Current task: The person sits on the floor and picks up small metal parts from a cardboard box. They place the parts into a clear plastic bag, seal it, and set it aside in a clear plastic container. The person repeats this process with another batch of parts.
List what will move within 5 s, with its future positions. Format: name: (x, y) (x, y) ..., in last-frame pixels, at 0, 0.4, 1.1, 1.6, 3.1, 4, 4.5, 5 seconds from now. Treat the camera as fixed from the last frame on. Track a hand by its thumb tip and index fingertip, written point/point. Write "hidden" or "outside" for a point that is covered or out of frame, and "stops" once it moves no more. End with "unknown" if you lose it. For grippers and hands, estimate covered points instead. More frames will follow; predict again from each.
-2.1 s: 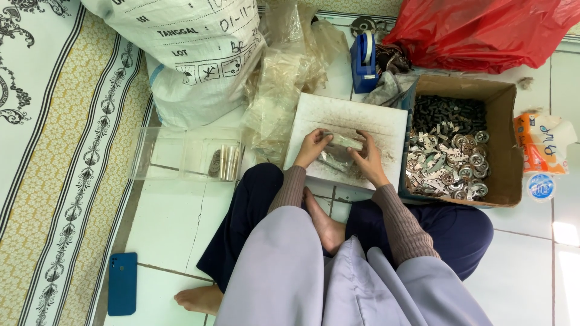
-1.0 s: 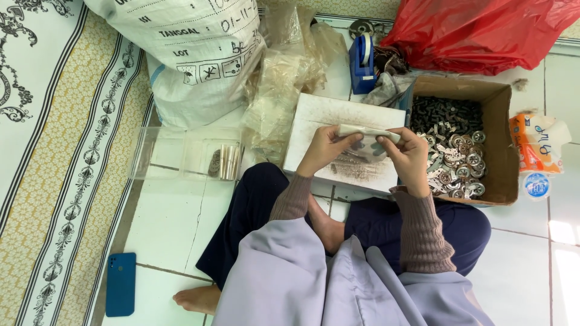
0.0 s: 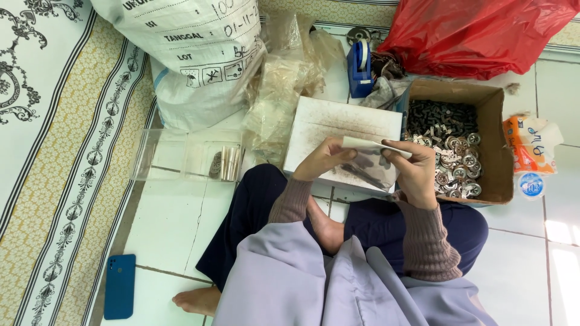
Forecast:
small clear plastic bag of metal parts: (370, 162) (358, 157) (365, 156) (369, 157) (365, 146) (349, 142) (326, 131) (327, 133)
left hand: (361, 155)/(373, 148) (337, 139)/(349, 146) (345, 141)/(354, 141) (363, 143)/(368, 150) (354, 139)/(362, 132) (342, 135)/(344, 130) (319, 130)/(321, 128) (322, 134)/(324, 131)
right hand: (381, 151)/(384, 142) (381, 150)/(371, 154) (376, 153)/(374, 142) (387, 149)/(380, 142) (386, 142)/(384, 122) (366, 133)/(363, 125) (371, 86)/(373, 85) (368, 83)/(369, 84)

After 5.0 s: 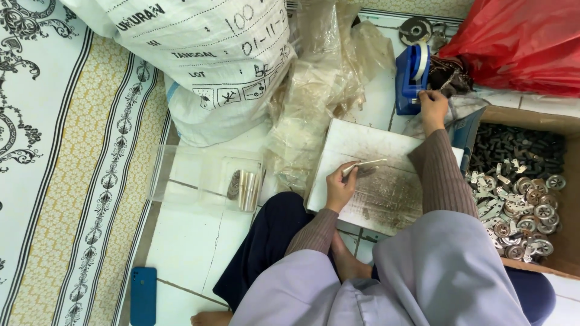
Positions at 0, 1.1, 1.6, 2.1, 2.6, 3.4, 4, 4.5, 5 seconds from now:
small clear plastic bag of metal parts: (363, 168) (363, 171) (363, 171) (362, 166) (391, 209) (403, 244) (412, 243) (415, 248) (414, 277)
piece of clear adhesive tape: hidden (419, 110) (423, 119) (389, 210) (394, 220) (399, 246) hidden hidden hidden
left hand: (356, 168)/(359, 165) (356, 171)/(358, 167) (356, 170)/(358, 165) (354, 162)/(354, 158) (381, 201)/(379, 203) (390, 246)/(385, 253) (400, 248)/(396, 250) (394, 255)/(396, 262) (404, 273)/(400, 283)
right hand: (420, 91)/(421, 91) (418, 114)/(420, 116) (422, 117)/(421, 116) (390, 212)/(387, 206) (396, 221)/(393, 215) (404, 241)/(400, 237) (411, 242)/(411, 243) (414, 244)/(437, 263) (436, 272)/(437, 268)

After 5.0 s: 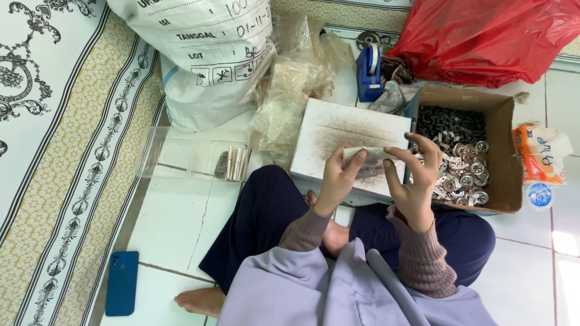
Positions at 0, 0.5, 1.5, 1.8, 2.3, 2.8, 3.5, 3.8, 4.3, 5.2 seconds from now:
small clear plastic bag of metal parts: (372, 158) (375, 159) (342, 166) (301, 164) (225, 164) (230, 164) stops
left hand: (365, 150)/(363, 163) (376, 161)/(367, 146) (339, 168)/(339, 159) (291, 168)/(290, 160) (214, 177)/(215, 172) (227, 173)/(225, 169) (229, 175)/(225, 173) (228, 173)/(226, 171) (226, 169)/(220, 168) (222, 160)/(220, 159)
right hand: (388, 157)/(387, 149) (385, 154)/(380, 146) (347, 168)/(342, 162) (306, 160)/(300, 157) (224, 158)/(218, 152) (236, 166)/(229, 164) (236, 159)/(235, 161) (236, 158)/(233, 161) (237, 158)/(234, 161) (236, 155)/(220, 145)

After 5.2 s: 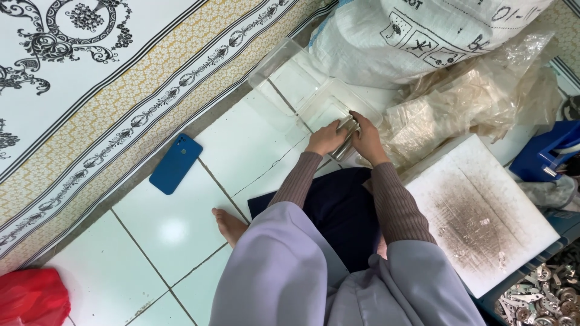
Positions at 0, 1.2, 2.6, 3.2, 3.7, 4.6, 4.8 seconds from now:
left hand: (346, 132)/(339, 125) (339, 131)/(339, 125) (436, 186)/(434, 155) (578, 321)/outside (496, 293)/(507, 283) (505, 288)/(503, 282) (503, 286)/(501, 281)
right hand: (357, 133)/(350, 111) (363, 136)/(352, 118) (445, 182)/(464, 162) outside (498, 298)/(527, 302) (520, 304)/(547, 313) (518, 303)/(528, 304)

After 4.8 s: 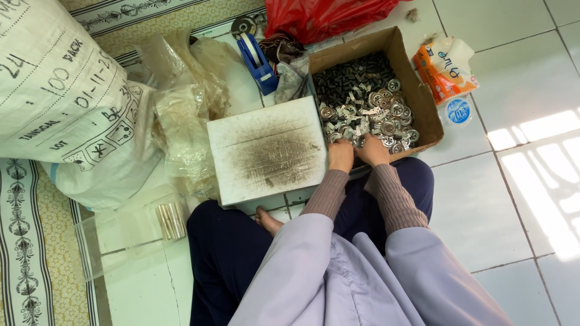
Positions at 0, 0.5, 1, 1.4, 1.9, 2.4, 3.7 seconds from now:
small bunch of flat metal parts: hidden hidden (357, 139) (361, 136) (335, 153) (294, 157) (295, 160)
left hand: (346, 148)/(344, 146) (348, 144)/(350, 143) (350, 144)/(352, 136) (356, 139)/(356, 130) (331, 157)/(332, 152) (286, 166)/(290, 158) (370, 149)/(364, 128)
right hand: (353, 150)/(361, 139) (350, 151)/(362, 135) (353, 144)/(354, 135) (361, 140)/(363, 133) (341, 157)/(338, 154) (298, 165)/(289, 163) (380, 126)/(411, 105)

